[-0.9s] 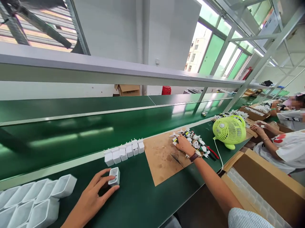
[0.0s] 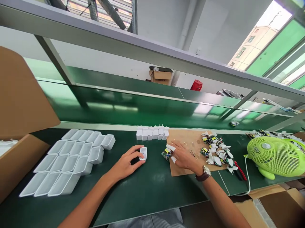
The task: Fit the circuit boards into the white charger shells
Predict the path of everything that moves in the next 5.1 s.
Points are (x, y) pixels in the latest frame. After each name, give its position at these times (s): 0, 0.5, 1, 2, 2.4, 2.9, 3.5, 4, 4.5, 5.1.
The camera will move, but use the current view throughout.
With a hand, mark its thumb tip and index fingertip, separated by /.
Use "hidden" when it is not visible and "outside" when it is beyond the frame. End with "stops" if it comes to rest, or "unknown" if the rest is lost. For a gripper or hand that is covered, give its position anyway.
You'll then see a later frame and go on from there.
circuit board with white plug cap: (167, 153) (162, 152) (150, 150) (149, 150) (148, 150) (149, 152) (143, 151) (145, 150) (144, 153) (144, 154)
left hand: (142, 160)/(142, 160) (144, 163)/(144, 145) (141, 156)/(142, 140) (143, 157)/(143, 141) (143, 157)/(143, 142) (146, 161)/(146, 144) (140, 150)/(140, 139) (144, 156)/(140, 138) (139, 150)/(140, 148) (139, 150)/(140, 146)
right hand: (175, 157)/(166, 147) (168, 156)/(164, 145) (156, 156)/(152, 145) (155, 156)/(151, 142) (155, 156)/(150, 144) (150, 159)/(148, 146) (147, 161)/(141, 154) (151, 157)/(146, 152) (150, 158)/(145, 151) (148, 162)/(145, 152)

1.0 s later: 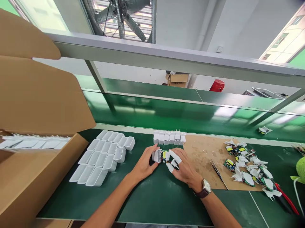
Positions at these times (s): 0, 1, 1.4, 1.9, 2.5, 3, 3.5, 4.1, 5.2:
white charger shell: (157, 155) (159, 156) (159, 156) (161, 158) (161, 158) (163, 155) (163, 157) (163, 159) (166, 158)
circuit board with white plug cap: (166, 156) (166, 155) (165, 155) (166, 158) (160, 156) (162, 154) (161, 157) (161, 159) (166, 157)
left hand: (158, 160)/(158, 145) (159, 162)/(160, 146) (160, 162)/(160, 147) (162, 166)/(162, 149) (156, 155)/(157, 144) (160, 161)/(156, 143) (156, 155)/(157, 152) (156, 155)/(156, 150) (163, 165)/(164, 156)
right hand: (172, 163)/(169, 151) (171, 163)/(167, 149) (171, 163)/(166, 150) (167, 166)/(164, 152) (163, 167)/(158, 159) (167, 163)/(162, 157) (166, 164)/(161, 157) (164, 168)/(162, 157) (166, 166)/(167, 156)

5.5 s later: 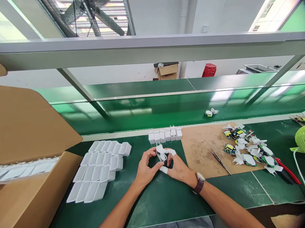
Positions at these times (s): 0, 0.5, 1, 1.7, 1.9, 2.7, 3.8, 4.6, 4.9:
white charger shell: (162, 155) (162, 159) (162, 159) (145, 138) stops
white charger shell: (125, 149) (125, 149) (125, 149) (125, 149) (125, 149) (160, 165) (161, 164) (163, 160) (157, 154)
circuit board with white plug cap: (211, 113) (211, 113) (211, 113) (211, 113) (211, 113) (211, 113) (187, 153) (174, 162) (157, 164)
left hand: (161, 161)/(156, 152) (162, 163)/(162, 161) (162, 167)/(163, 164) (145, 141)/(146, 137) (135, 138)/(136, 133) (154, 162)/(159, 163) (163, 173)/(162, 164) (164, 169)/(160, 148) (159, 160)/(154, 145)
right hand: (162, 167)/(163, 151) (162, 169)/(162, 147) (161, 170)/(162, 147) (164, 168)/(162, 150) (166, 168)/(162, 151) (194, 129)/(191, 119) (194, 142)/(190, 141) (186, 156)/(179, 146) (172, 156)/(167, 144)

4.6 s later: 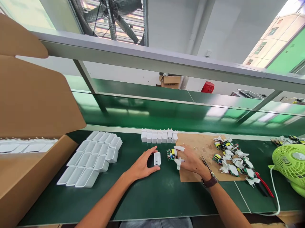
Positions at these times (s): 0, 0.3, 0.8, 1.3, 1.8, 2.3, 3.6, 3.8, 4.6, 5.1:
white charger shell: (157, 159) (153, 152) (153, 150) (156, 150) (156, 151) (163, 154) (155, 154) (155, 154) (158, 156) (155, 152)
circuit board with white plug cap: (172, 154) (162, 148) (165, 144) (167, 146) (170, 146) (168, 151) (155, 147) (154, 148) hidden hidden
left hand: (157, 167)/(156, 147) (154, 158)/(151, 143) (153, 157)/(153, 144) (154, 158)/(154, 145) (155, 158)/(154, 145) (155, 162)/(157, 147) (155, 158)/(151, 154) (154, 158)/(149, 157) (160, 166)/(155, 149) (154, 156)/(153, 145)
right hand: (179, 158)/(174, 147) (167, 155)/(164, 143) (167, 157)/(163, 145) (167, 160)/(161, 148) (167, 160)/(161, 147) (167, 157)/(164, 148) (160, 161)/(156, 154) (159, 161)/(155, 155) (162, 153)/(157, 156) (160, 159)/(161, 152)

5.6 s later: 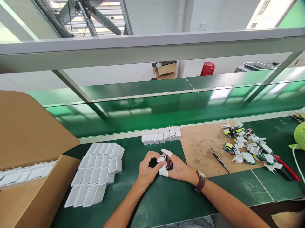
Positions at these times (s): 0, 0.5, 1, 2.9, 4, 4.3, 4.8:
white charger shell: (162, 161) (164, 163) (139, 148) (139, 140) stops
white charger shell: (114, 165) (114, 165) (114, 165) (156, 159) (153, 161) (154, 161) (152, 158)
circuit board with white plug cap: (229, 148) (229, 148) (229, 148) (229, 148) (176, 157) (175, 158) (168, 152)
left hand: (163, 161)/(159, 160) (167, 164)/(165, 158) (143, 152)/(141, 142) (159, 164)/(158, 164) (157, 167)/(156, 164) (156, 167)/(156, 153) (158, 163)/(153, 148)
right hand: (160, 174)/(161, 150) (161, 176)/(161, 149) (165, 172)/(162, 158) (256, 163)/(252, 150) (173, 163)/(171, 148) (184, 163)/(172, 151) (174, 158)/(167, 144)

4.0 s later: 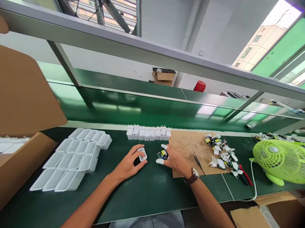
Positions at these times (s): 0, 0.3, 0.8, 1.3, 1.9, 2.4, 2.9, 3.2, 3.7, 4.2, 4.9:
white charger shell: (142, 155) (142, 154) (142, 150) (147, 149) (145, 150) (144, 150) (145, 151) (151, 152) stops
circuit board with white plug cap: (163, 155) (162, 156) (156, 149) (154, 150) (149, 152) (149, 152) (149, 152) (148, 156) (148, 154) stops
left hand: (144, 160)/(144, 158) (143, 161)/(145, 147) (145, 157)/(143, 143) (145, 158)/(145, 145) (145, 157)/(148, 144) (145, 157)/(148, 144) (146, 158)/(149, 145) (146, 160)/(151, 148) (148, 160)/(145, 141) (146, 156)/(147, 145) (146, 155)/(146, 147)
right hand: (159, 160)/(160, 146) (169, 161)/(160, 149) (160, 155)/(157, 142) (159, 156)/(158, 143) (155, 159)/(152, 147) (155, 159)/(152, 146) (153, 159)/(149, 147) (158, 155)/(152, 148) (155, 157)/(149, 150) (153, 158)/(147, 152) (153, 160)/(150, 147)

